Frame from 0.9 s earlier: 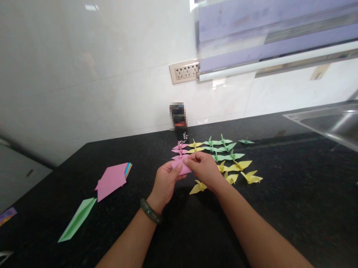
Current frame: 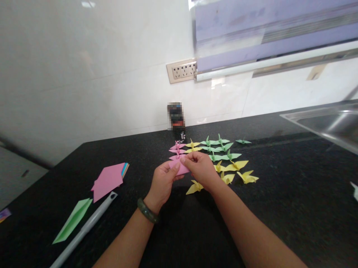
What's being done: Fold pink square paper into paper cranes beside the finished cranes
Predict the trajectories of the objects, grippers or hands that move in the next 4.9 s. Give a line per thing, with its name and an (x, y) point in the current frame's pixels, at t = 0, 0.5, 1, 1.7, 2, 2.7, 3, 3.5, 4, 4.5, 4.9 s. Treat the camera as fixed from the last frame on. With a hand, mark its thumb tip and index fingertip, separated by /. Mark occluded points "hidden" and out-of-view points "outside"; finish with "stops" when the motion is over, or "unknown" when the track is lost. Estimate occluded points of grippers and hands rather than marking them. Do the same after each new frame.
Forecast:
left hand: (180, 164)/(183, 163) (182, 164)/(183, 164) (184, 165)/(185, 165) (184, 164)/(184, 165) (183, 164)/(183, 165) (178, 162)/(178, 161) (179, 161)/(179, 161) (177, 160)/(177, 160) (175, 161)/(176, 161) stops
right hand: (182, 159)/(184, 164) (184, 162)/(184, 165) (185, 161)/(182, 162) (186, 160)/(182, 162) (186, 160)/(183, 163) (188, 159)/(188, 165) (188, 158)/(187, 163) (185, 157)/(183, 162) (183, 157)/(183, 159) (187, 154)/(189, 161) (183, 157)/(184, 163)

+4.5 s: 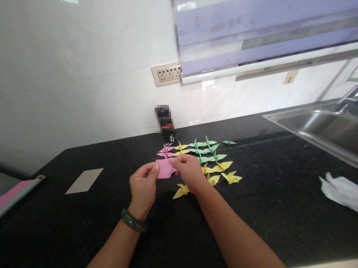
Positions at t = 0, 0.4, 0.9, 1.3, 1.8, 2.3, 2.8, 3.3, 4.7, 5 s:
pink origami paper, partly folded: (164, 169) (163, 169) (169, 177) (168, 176) (169, 176) (152, 167) (161, 170) (170, 172) (164, 169) (168, 171)
left hand: (158, 165)/(158, 164) (158, 166)/(158, 165) (168, 170)/(169, 169) (165, 171)/(167, 170) (167, 172)/(168, 173) (147, 164)/(149, 165) (154, 165)/(156, 167) (165, 170)/(166, 177) (159, 169)/(161, 171) (160, 169)/(165, 166)
right hand: (172, 159)/(173, 166) (167, 162)/(168, 168) (171, 168)/(169, 175) (169, 164)/(168, 172) (170, 166)/(169, 173) (176, 161)/(177, 168) (173, 159)/(174, 166) (172, 162)/(174, 168) (170, 166)/(171, 173) (172, 164)/(168, 166)

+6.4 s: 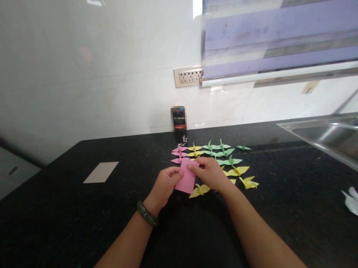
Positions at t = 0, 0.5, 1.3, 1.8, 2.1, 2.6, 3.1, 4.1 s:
pink origami paper, partly folded: (187, 176) (183, 175) (175, 181) (174, 182) (177, 180) (178, 183) (180, 187) (179, 176)
left hand: (186, 173)/(188, 174) (180, 170)/(183, 172) (178, 171)/(181, 173) (177, 170)/(179, 174) (179, 171)/(179, 174) (181, 172)/(181, 174) (184, 177)/(182, 183) (176, 168)/(176, 173)
right hand: (189, 166)/(194, 174) (189, 169)/(185, 165) (187, 177)/(175, 175) (184, 182)/(173, 178) (185, 170)/(183, 171) (184, 177)/(195, 181) (185, 180)/(195, 184) (188, 164)/(189, 167)

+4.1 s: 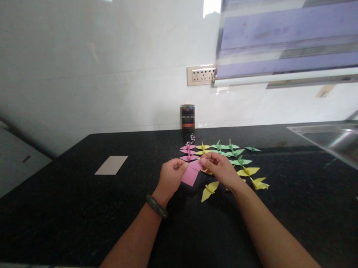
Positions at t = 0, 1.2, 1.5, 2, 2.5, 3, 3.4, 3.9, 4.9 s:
pink origami paper, partly folded: (191, 173) (191, 163) (198, 174) (199, 182) (190, 168) (194, 165) (193, 172) (188, 174) (186, 176)
left hand: (189, 164)/(188, 169) (188, 162)/(188, 167) (193, 168)/(196, 170) (195, 172)/(195, 180) (187, 160)/(192, 169) (193, 165)/(193, 165) (192, 166)/(194, 168) (189, 165)/(191, 169) (189, 165)/(189, 167)
right hand: (201, 161)/(202, 164) (200, 173)/(191, 173) (198, 166)/(201, 150) (202, 157)/(203, 170) (195, 173)/(188, 173) (197, 163)/(199, 166) (198, 163)/(195, 161) (198, 172)/(188, 169) (194, 172)/(188, 170)

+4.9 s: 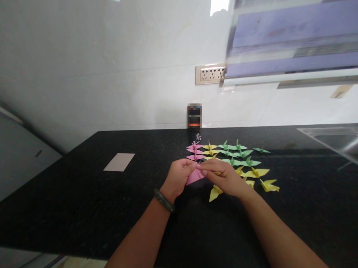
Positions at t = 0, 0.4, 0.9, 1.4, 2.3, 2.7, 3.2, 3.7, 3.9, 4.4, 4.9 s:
right hand: (204, 172)/(198, 169) (200, 171)/(206, 177) (201, 172)/(206, 178) (206, 169)/(207, 178) (202, 166)/(207, 175) (211, 157)/(203, 158) (200, 167)/(199, 162) (198, 173)/(197, 163) (198, 173)/(196, 163) stops

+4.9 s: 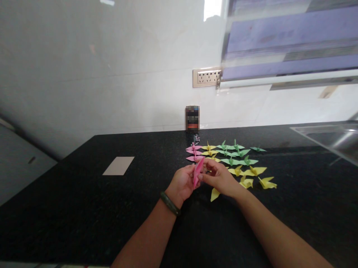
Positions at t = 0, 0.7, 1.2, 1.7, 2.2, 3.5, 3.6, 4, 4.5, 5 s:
pink origami paper, partly folded: (197, 172) (209, 173) (206, 173) (211, 168) (208, 165) (206, 166) (206, 166) (210, 167) (202, 164) (203, 167)
left hand: (196, 165)/(200, 166) (201, 162)/(206, 169) (202, 165)/(202, 168) (209, 169)/(208, 173) (210, 167)/(209, 174) (212, 170)/(211, 178) (212, 170)/(210, 180) (212, 171)/(210, 184) (204, 165)/(204, 166) (203, 164)/(203, 166)
right hand: (199, 176)/(195, 164) (207, 170)/(201, 169) (206, 170)/(201, 163) (208, 163)/(209, 164) (207, 164)/(208, 168) (209, 160)/(213, 171) (209, 160)/(211, 170) (218, 153)/(215, 166) (206, 166)/(213, 174) (207, 161)/(212, 169)

